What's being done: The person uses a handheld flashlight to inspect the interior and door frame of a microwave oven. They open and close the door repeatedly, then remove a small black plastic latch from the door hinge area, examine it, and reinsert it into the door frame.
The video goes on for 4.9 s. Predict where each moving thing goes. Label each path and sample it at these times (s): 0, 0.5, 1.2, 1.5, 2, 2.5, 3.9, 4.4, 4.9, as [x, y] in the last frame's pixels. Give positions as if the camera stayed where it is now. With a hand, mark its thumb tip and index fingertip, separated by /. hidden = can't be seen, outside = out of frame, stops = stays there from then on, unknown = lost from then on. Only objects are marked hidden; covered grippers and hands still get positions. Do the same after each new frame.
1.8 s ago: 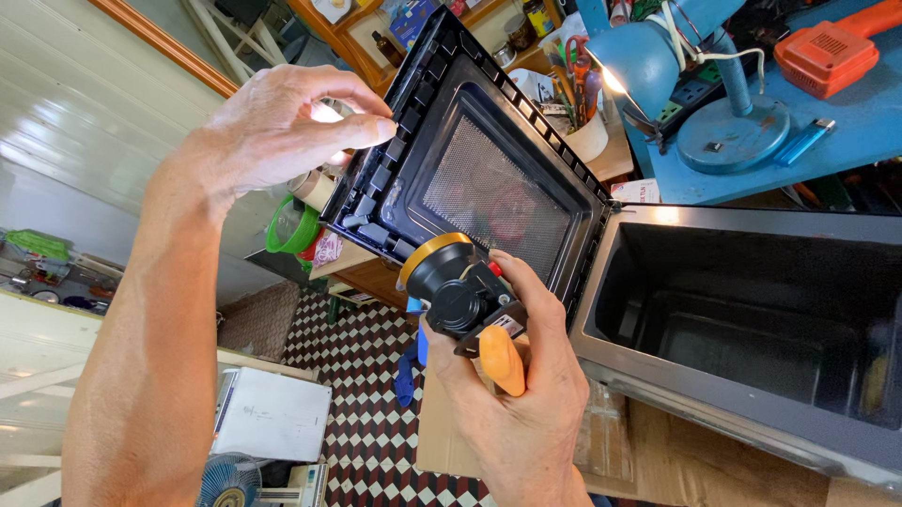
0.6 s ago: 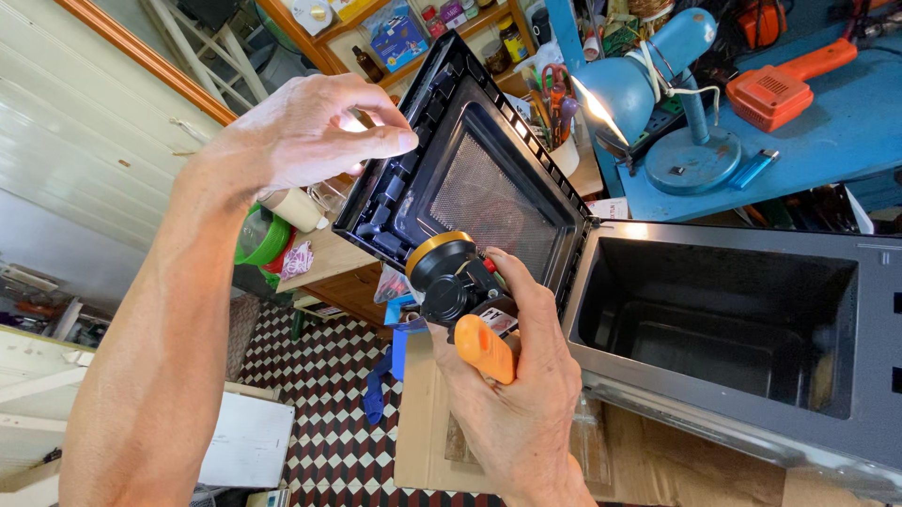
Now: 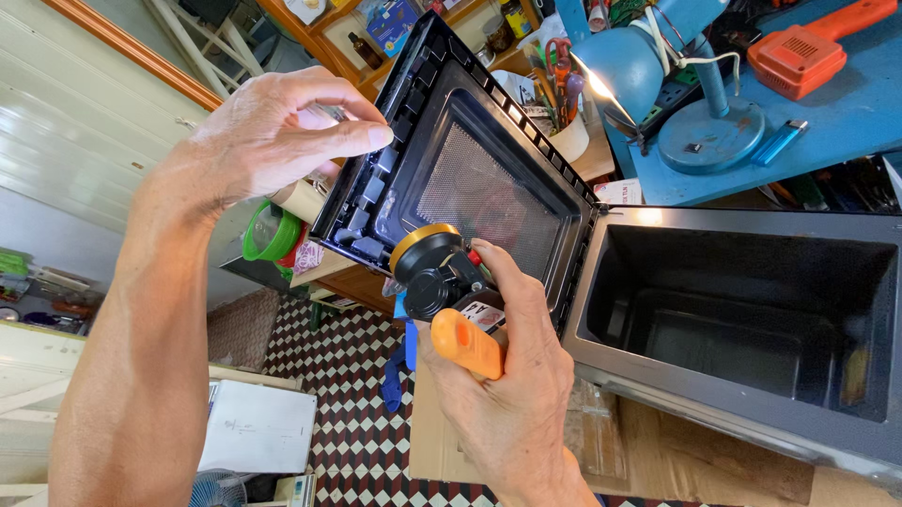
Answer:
black flashlight with gold rim: [440, 276] [434, 263] [461, 250] [488, 230] [487, 234] [457, 231] [412, 203] [408, 194] [403, 182]
orange-handled knife: [469, 346] [465, 328] [508, 303] [543, 279] [540, 282] [475, 250] [325, 82] [318, 87] [312, 73]
left hand: [381, 138]/[375, 133] [373, 147]/[369, 134] [364, 152]/[358, 142] [356, 153]/[348, 147] [335, 142]/[336, 127] [433, 290]/[424, 256] [375, 232]/[428, 195] [369, 209]/[413, 176] [360, 199]/[408, 164]
right hand: [427, 332]/[482, 247] [423, 317]/[477, 234] [447, 293]/[497, 218] [472, 269]/[519, 207] [472, 275]/[515, 206] [469, 283]/[481, 171] [379, 123]/[378, 104] [377, 110]/[369, 82] [368, 99]/[363, 75]

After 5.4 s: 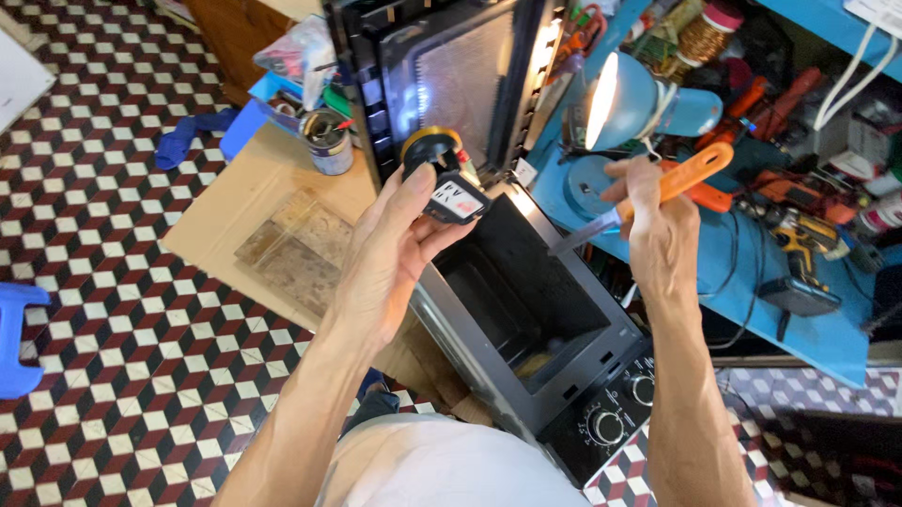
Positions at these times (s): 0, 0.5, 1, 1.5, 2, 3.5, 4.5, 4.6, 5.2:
black flashlight with gold rim: [441, 172] [515, 281] [522, 309] [560, 245] [562, 214] [397, 173] [430, 185] [434, 188] [476, 181]
orange-handled knife: [648, 197] [742, 286] [738, 242] [738, 242] [738, 242] hidden hidden hidden hidden
black microwave door with mesh window: [451, 77] [451, 77] [451, 77] [451, 77] [448, 89] [420, 98] stops
left hand: [416, 182]/[449, 160] [499, 279]/[517, 277] [509, 311]/[523, 302] [581, 284]/[521, 212] outside outside outside outside outside
right hand: [647, 165]/[614, 175] [704, 278]/[712, 260] [696, 270]/[712, 244] [532, 266]/[576, 228] [543, 224]/[566, 202] [381, 184]/[413, 154] [408, 196]/[452, 172] [412, 196]/[455, 174] [455, 190]/[496, 171]

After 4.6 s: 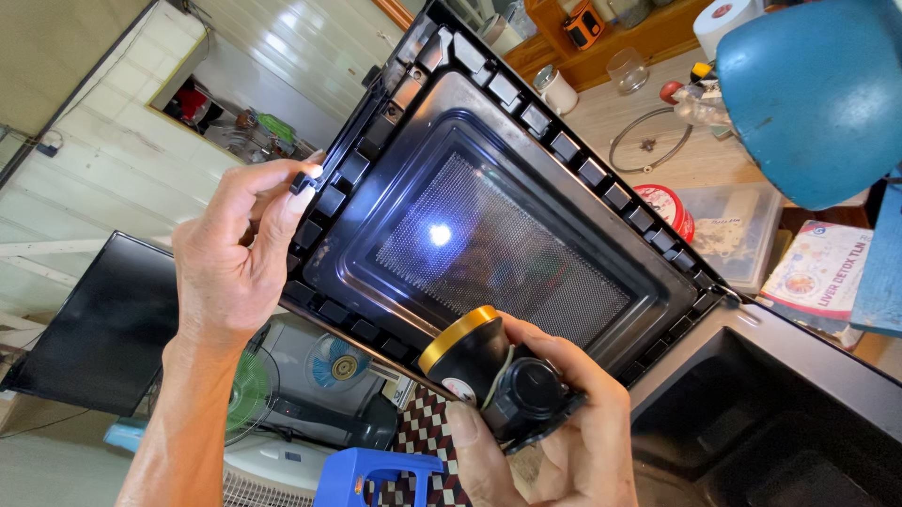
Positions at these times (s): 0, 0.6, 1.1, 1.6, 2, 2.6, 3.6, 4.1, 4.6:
black flashlight with gold rim: [500, 376] [550, 350] [553, 345] [547, 353] [568, 369] [559, 382] [558, 378] [542, 382] [553, 365]
small black plastic door latch: [338, 142] [344, 131] [348, 149] [346, 153] [352, 169] [348, 172] [344, 161] [349, 170] [363, 139]
left hand: [300, 194]/[297, 169] [310, 191]/[310, 167] [329, 210]/[323, 184] [319, 205]/[312, 177] [325, 220]/[315, 200] [322, 224]/[310, 205] [318, 207]/[311, 184] [322, 212]/[311, 192] [320, 186]/[328, 129]
right hand: [461, 401]/[542, 340] [503, 382]/[600, 315] [506, 377]/[607, 306] [503, 386]/[601, 318] [522, 391]/[629, 340] [523, 417]/[587, 358] [519, 407]/[605, 352] [506, 407]/[589, 348] [517, 398]/[587, 337]

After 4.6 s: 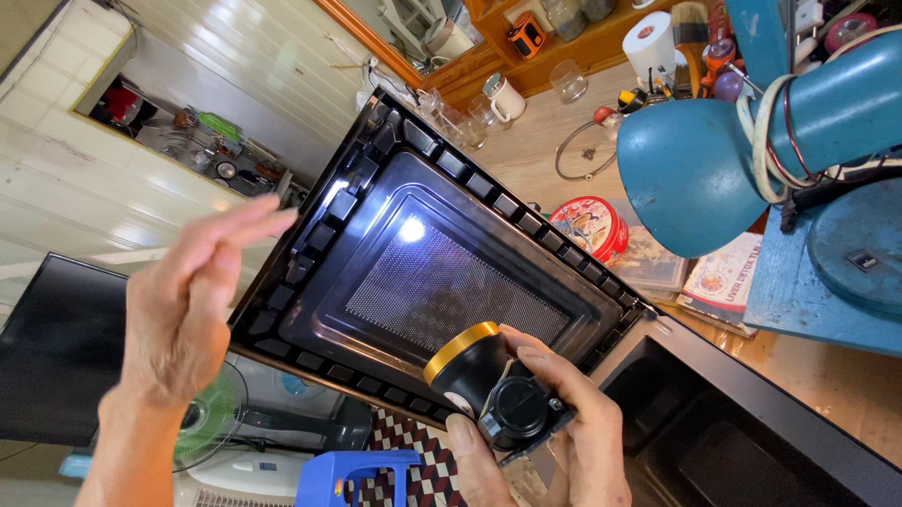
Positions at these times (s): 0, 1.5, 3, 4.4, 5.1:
black flashlight with gold rim: [496, 387] [493, 405] [481, 407] [499, 421] [513, 409]
small black plastic door latch: [321, 211] [330, 178] [303, 219] [310, 226] [310, 224]
left hand: [285, 255]/[289, 207] [323, 182]/[327, 163] [278, 265]/[267, 253] [284, 267]/[270, 247] [292, 260]/[273, 246]
right hand: [468, 418]/[523, 361] [451, 438]/[538, 373] [440, 429]/[521, 374] [462, 437]/[540, 385] [470, 429]/[564, 388]

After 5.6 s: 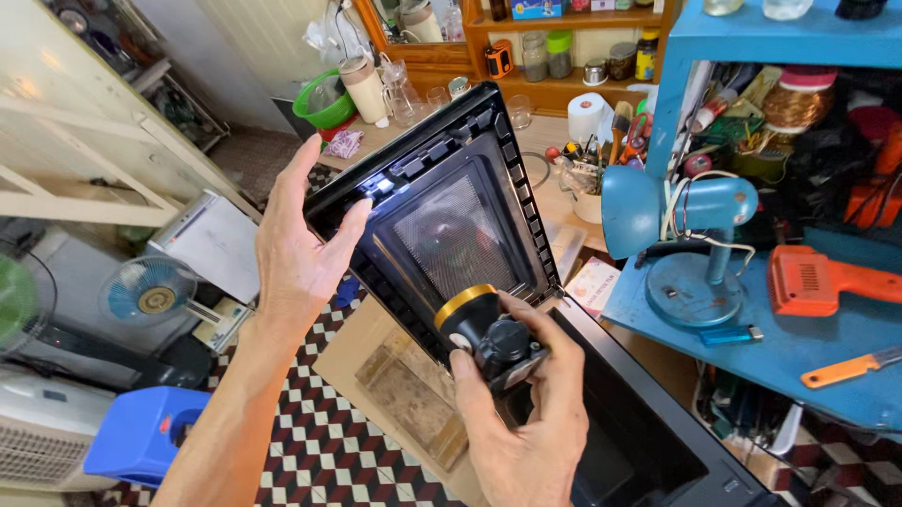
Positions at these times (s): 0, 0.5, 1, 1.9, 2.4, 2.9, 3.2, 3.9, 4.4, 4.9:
black flashlight with gold rim: [489, 335] [473, 281] [437, 241] [431, 213] [425, 198] [445, 185] [445, 185] [360, 254] [385, 244] [403, 232]
left hand: [364, 207]/[320, 147] [357, 198]/[332, 167] [325, 195]/[315, 164] [355, 173]/[343, 151] [360, 164]/[352, 168] [363, 167]/[346, 155] [378, 156]/[359, 158] [372, 163]/[355, 164] [365, 153]/[351, 154] [373, 148]/[356, 155]
right hand: [463, 361]/[523, 308] [440, 304]/[491, 254] [409, 263]/[457, 208] [408, 237]/[451, 180] [398, 218]/[446, 161] [415, 206]/[466, 153] [414, 208]/[468, 152] [387, 301]/[352, 234] [408, 281]/[379, 220] [412, 266]/[397, 206]

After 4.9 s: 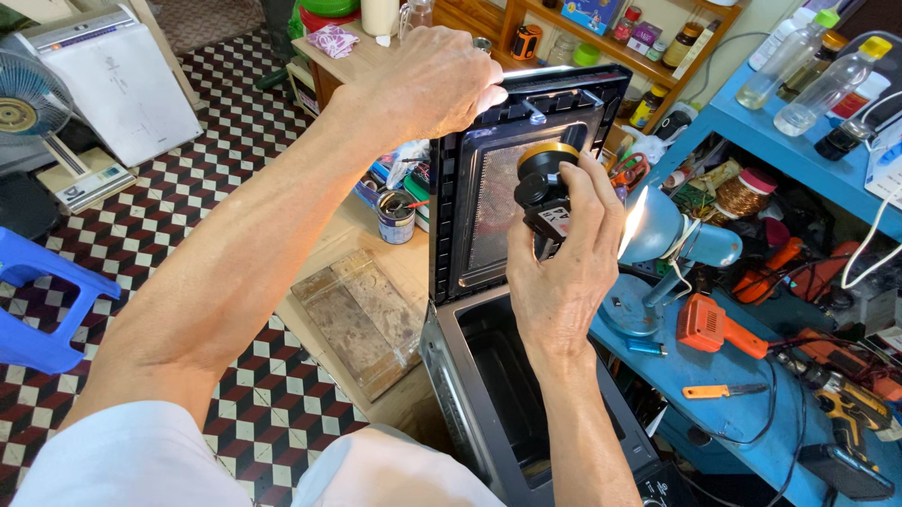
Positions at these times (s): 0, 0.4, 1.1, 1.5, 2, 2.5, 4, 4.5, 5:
black flashlight with gold rim: [547, 186] [563, 206] [568, 212] [573, 211] [562, 204] [490, 165] [488, 169] [486, 160] [474, 197]
small black plastic door latch: [544, 108] [547, 114] [522, 118] [514, 117] [538, 114] [538, 114] [530, 106] [530, 102] [537, 111]
left hand: [506, 93]/[478, 90] [526, 122]/[543, 94] [516, 115]/[517, 98] [513, 121]/[513, 97] [509, 142]/[516, 99] [495, 180]/[477, 126] [513, 187]/[476, 132] [503, 178]/[476, 134] [492, 218]/[469, 166]
right hand: [525, 216]/[570, 165] [537, 222]/[588, 181] [543, 229]/[597, 189] [548, 228]/[603, 191] [533, 227]/[590, 185] [509, 219]/[546, 157] [544, 110]/[529, 127] [545, 118]/[528, 116] [547, 125]/[531, 136]

